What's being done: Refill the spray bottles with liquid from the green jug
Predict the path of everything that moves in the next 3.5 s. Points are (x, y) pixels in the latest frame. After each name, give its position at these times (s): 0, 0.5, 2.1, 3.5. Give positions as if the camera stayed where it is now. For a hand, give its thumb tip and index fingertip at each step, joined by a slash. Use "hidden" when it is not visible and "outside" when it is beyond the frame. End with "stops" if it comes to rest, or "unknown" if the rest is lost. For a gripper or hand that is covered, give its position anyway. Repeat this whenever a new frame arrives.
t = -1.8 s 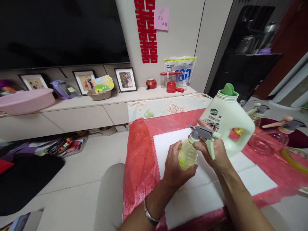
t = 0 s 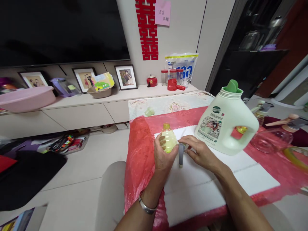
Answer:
gray and pale green trigger spray head: (181, 153) (185, 159) (183, 166) (183, 166)
large pale green jug: (226, 121) (226, 121) hidden (235, 146)
right hand: (188, 149)/(178, 143) (194, 155)/(178, 152) unknown

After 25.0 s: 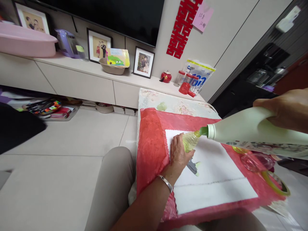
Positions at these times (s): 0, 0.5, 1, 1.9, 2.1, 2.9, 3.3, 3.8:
large pale green jug: hidden hidden (258, 132) (258, 131) (258, 131) (246, 140) (240, 144) (225, 132)

